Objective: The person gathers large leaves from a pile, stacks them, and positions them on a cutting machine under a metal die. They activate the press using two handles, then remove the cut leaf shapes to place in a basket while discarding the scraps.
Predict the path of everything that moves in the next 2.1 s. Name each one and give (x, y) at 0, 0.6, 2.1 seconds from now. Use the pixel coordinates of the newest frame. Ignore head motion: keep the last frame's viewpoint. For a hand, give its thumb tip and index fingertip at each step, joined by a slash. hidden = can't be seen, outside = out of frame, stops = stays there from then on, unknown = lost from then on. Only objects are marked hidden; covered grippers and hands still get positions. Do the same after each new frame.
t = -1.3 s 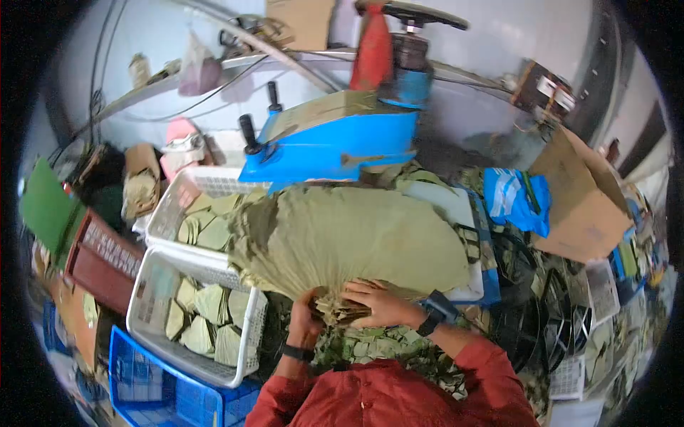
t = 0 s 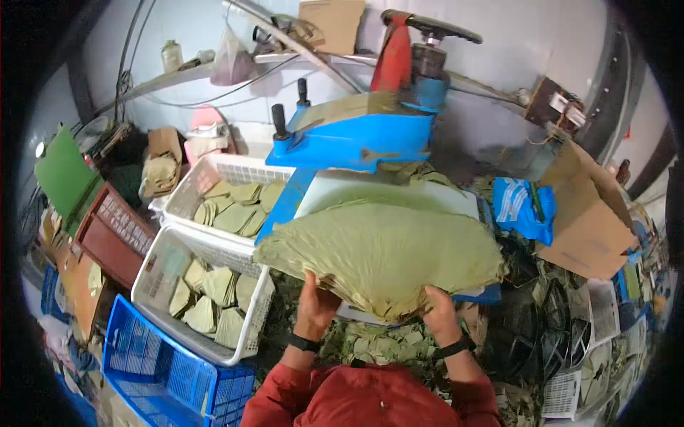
stack of large green leaves: (379, 256) (390, 170) (393, 222)
left hand: (310, 270)/(335, 266) (332, 241)/(343, 228) (343, 240)/(345, 243)
right hand: (427, 289)/(418, 284) (472, 246)/(461, 234) (494, 263)/(495, 236)

